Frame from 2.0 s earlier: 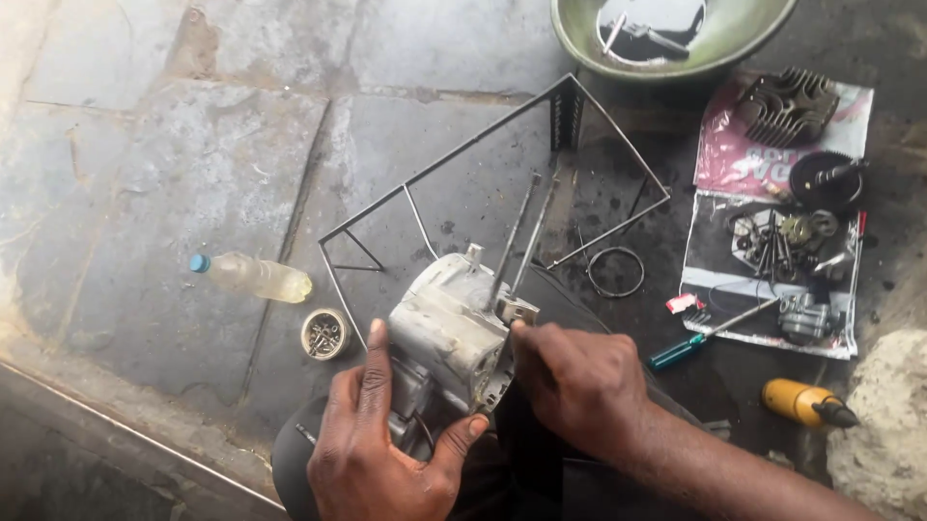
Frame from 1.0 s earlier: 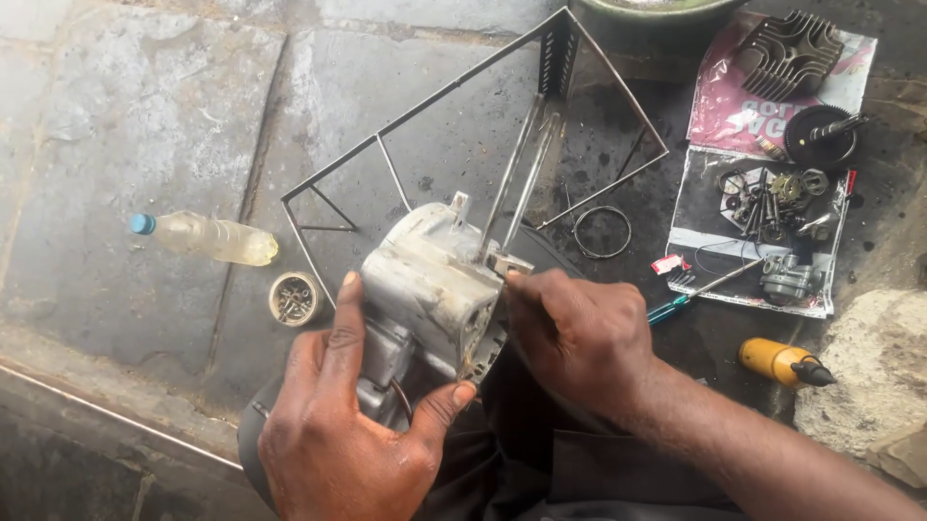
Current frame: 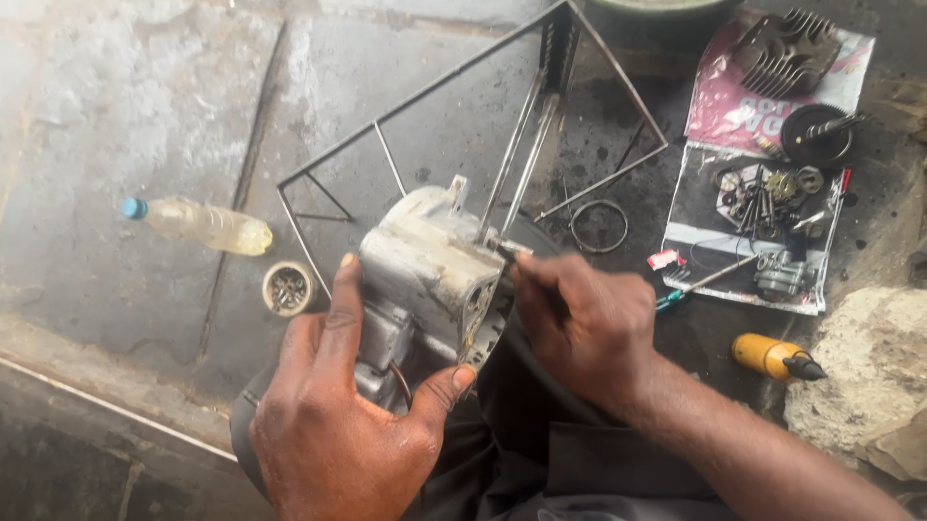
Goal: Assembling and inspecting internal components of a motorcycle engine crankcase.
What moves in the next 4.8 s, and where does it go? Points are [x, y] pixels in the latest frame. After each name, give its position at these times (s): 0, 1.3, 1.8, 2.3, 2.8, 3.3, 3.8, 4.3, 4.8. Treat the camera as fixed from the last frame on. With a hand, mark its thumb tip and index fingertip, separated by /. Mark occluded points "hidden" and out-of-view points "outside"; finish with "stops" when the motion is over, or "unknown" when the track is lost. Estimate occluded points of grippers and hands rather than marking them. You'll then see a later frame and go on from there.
silver crankcase half with two long studs: [432, 287] [473, 306] [462, 372] [453, 369] [445, 392] [455, 389] [454, 401] [441, 407] [447, 403]
thin dark scraper blade: [505, 252] [570, 302] [505, 376] [482, 362] [588, 353] [586, 352] [535, 370] hidden hidden
left hand: [470, 375]/[346, 256] [427, 367]/[375, 277] [436, 419]/[383, 335] [435, 411]/[367, 352] [445, 434]/[416, 371] [419, 379]/[410, 371] [362, 321]/[306, 244] [405, 351]/[390, 292] [402, 353]/[385, 298]
right hand: [516, 266]/[530, 271] [611, 341]/[591, 300] [557, 386]/[526, 362] [529, 393]/[497, 366] [612, 370]/[617, 360] [607, 369]/[607, 351] [586, 383]/[561, 359] [502, 380]/[444, 365] [511, 344]/[504, 344]

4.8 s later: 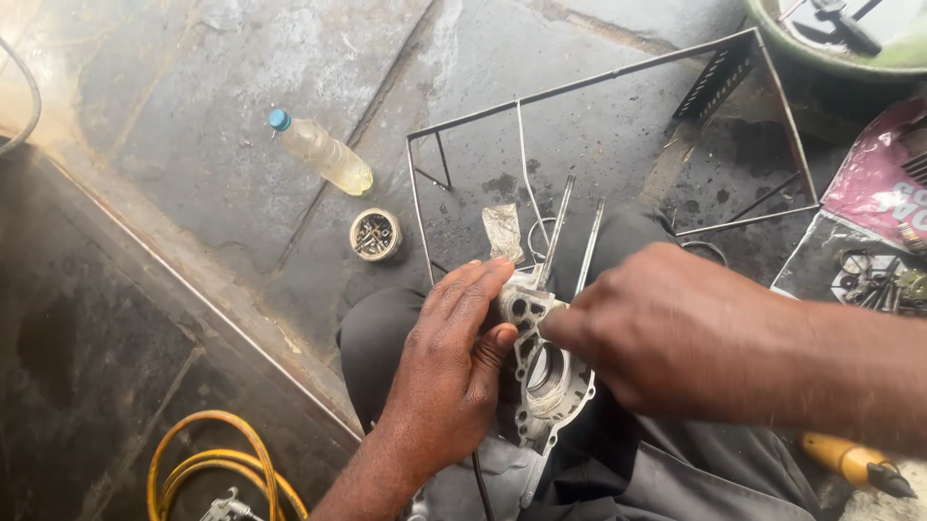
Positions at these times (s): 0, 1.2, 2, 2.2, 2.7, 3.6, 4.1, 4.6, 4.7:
silver crankcase half with two long studs: [536, 382] [532, 367] [535, 380] [533, 380] [526, 384] [526, 378] [529, 391] [522, 400] [517, 401]
thin dark scraper blade: hidden [649, 368] hidden hidden hidden hidden [539, 311] hidden hidden
left hand: [518, 320]/[505, 264] [504, 308]/[498, 313] [511, 290]/[533, 280] [506, 291]/[528, 281] [503, 286]/[525, 278] [496, 296]/[502, 274] [499, 303]/[513, 282] stops
right hand: [605, 346]/[592, 345] [690, 393]/[670, 361] [600, 372]/[581, 349] [583, 359]/[586, 349] [574, 372]/[572, 353] [610, 415]/[593, 383] [597, 348]/[548, 328] [556, 316]/[516, 315] [568, 321]/[532, 306]

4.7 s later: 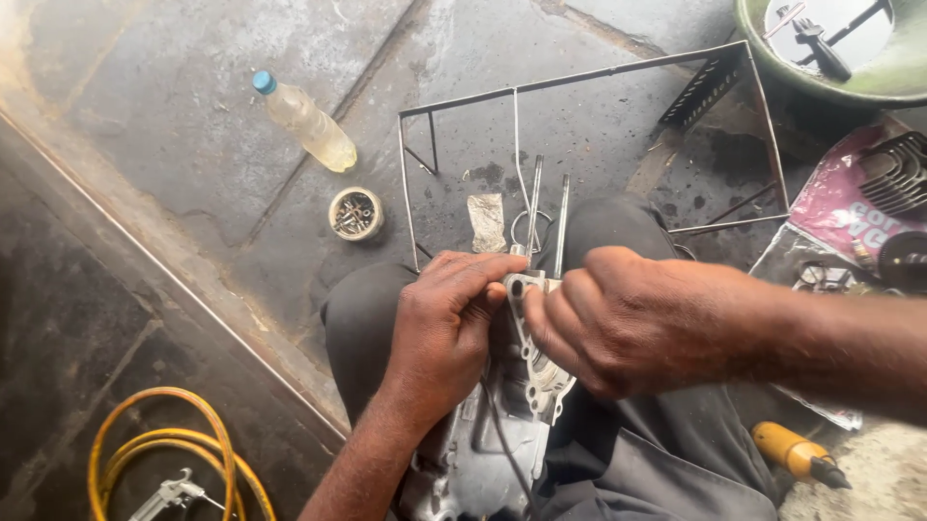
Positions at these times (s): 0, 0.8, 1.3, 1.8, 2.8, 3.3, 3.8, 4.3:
silver crankcase half with two long studs: [521, 379] [532, 352] [568, 346] [578, 336] [597, 337] [592, 341] stops
thin dark scraper blade: hidden hidden [580, 327] [578, 329] [581, 341] [586, 344] [604, 327] [563, 294]
left hand: [506, 283]/[522, 259] [528, 303]/[533, 269] [559, 305]/[557, 267] [565, 305]/[561, 273] [587, 318]/[575, 283] [577, 322]/[570, 290] [575, 321]/[564, 286] [571, 322]/[561, 287]
right hand: [574, 303]/[539, 286] [621, 383]/[610, 368] [612, 320]/[599, 356] [615, 324]/[598, 361] [608, 325]/[582, 361] [595, 360]/[609, 385] [653, 362]/[628, 315] [608, 318]/[590, 288]

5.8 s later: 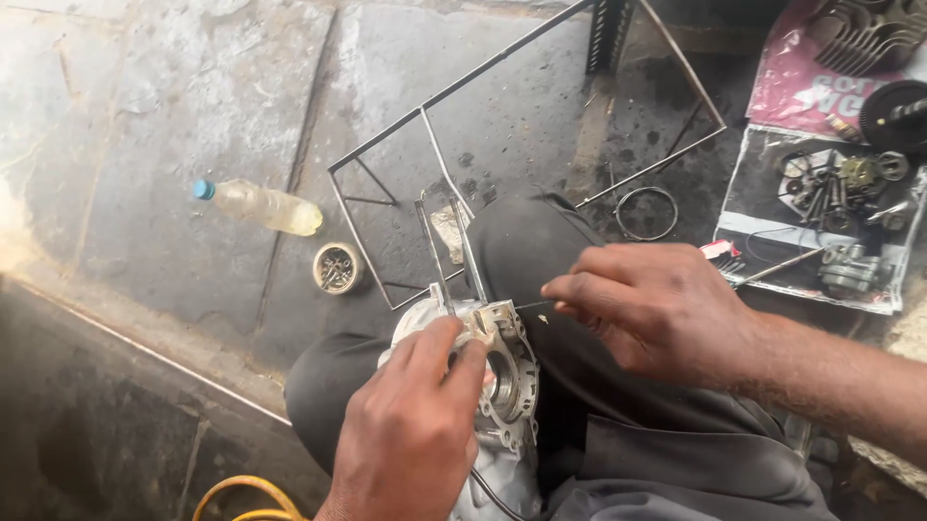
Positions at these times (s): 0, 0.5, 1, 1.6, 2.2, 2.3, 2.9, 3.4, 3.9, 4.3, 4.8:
silver crankcase half with two long studs: [495, 394] [487, 387] [477, 385] [462, 401] [458, 409] [458, 411] [457, 408] [461, 404] [453, 408] stops
thin dark scraper blade: [535, 305] [538, 343] [502, 320] hidden hidden hidden hidden hidden [448, 340] [444, 340] [438, 340]
left hand: [471, 391]/[478, 348] [441, 365]/[425, 331] [389, 269]/[380, 228] [389, 302]/[420, 286] [384, 304]/[419, 288] [386, 306]/[419, 288] [390, 306]/[421, 290] [395, 304]/[426, 292] [395, 312]/[423, 297] stops
right hand: [572, 314]/[556, 295] [554, 356]/[549, 336] [539, 351]/[516, 326] [510, 315]/[503, 304] [491, 335]/[472, 321] [494, 335]/[477, 319] [482, 331]/[450, 323] [485, 341]/[445, 334] [493, 352]/[473, 331] [512, 287]/[491, 289] [489, 334]/[451, 330]

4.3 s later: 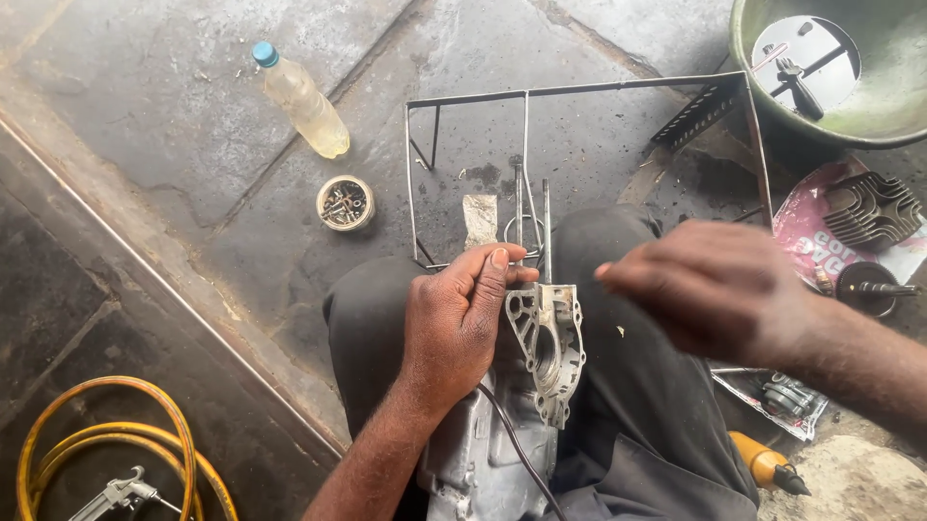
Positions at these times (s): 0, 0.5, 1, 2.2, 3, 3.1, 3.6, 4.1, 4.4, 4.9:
silver crankcase half with two long studs: [521, 373] [520, 376] [521, 373] [592, 359] [596, 324] [601, 324] [615, 321] [602, 321] [597, 318] [611, 329]
thin dark scraper blade: [543, 303] [542, 301] [545, 298] hidden hidden [635, 331] [604, 327] [588, 321] [591, 340] [637, 335]
left hand: [503, 258]/[520, 255] [500, 260]/[518, 254] [498, 257]/[516, 254] [605, 271]/[591, 266] [648, 294]/[622, 277] [646, 293]/[623, 280] [625, 288]/[604, 278] [612, 286]/[593, 282] [622, 289]/[600, 280] [630, 297]/[610, 284]
right hand: [622, 279]/[605, 272] [598, 313]/[570, 295] [616, 331]/[576, 298] [630, 332]/[602, 305] [723, 380]/[689, 338] [674, 355]/[652, 319] [622, 354]/[621, 320] [616, 357]/[612, 319] [606, 358]/[585, 353] [643, 348]/[631, 345]

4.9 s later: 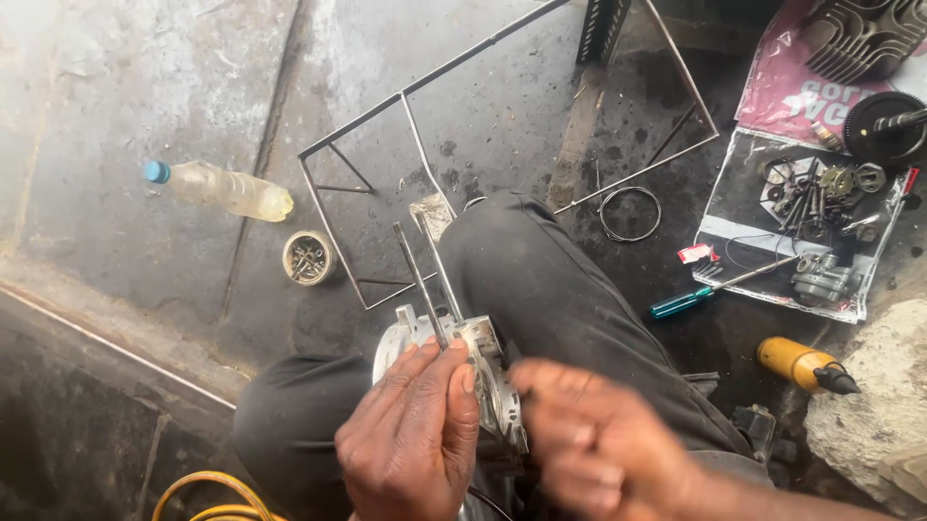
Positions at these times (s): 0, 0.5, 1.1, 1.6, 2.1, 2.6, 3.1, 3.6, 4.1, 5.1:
silver crankcase half with two long studs: [466, 397] [477, 477] [490, 446] [519, 408] [491, 415] [469, 422] [480, 429] [447, 424] [440, 426] [417, 444]
thin dark scraper blade: [545, 360] [596, 338] [689, 324] [608, 366] [557, 381] [492, 400] [498, 400] [507, 391] [519, 379] [525, 385]
left hand: [465, 364]/[454, 347] [494, 420]/[497, 400] [475, 383]/[477, 362] [491, 336]/[486, 279] [517, 446]/[451, 349] [514, 446]/[449, 359] [518, 452]/[453, 369] [468, 452]/[382, 331] [468, 441]/[391, 335] [445, 469]/[361, 360]
right hand: [551, 375]/[529, 382] [618, 356]/[589, 364] [710, 342]/[676, 346] [630, 389]/[612, 357] [551, 396]/[512, 368] [510, 416]/[503, 421] [512, 413]/[526, 398] [552, 412]/[536, 381] [570, 410]/[543, 359] [537, 388]/[542, 373]

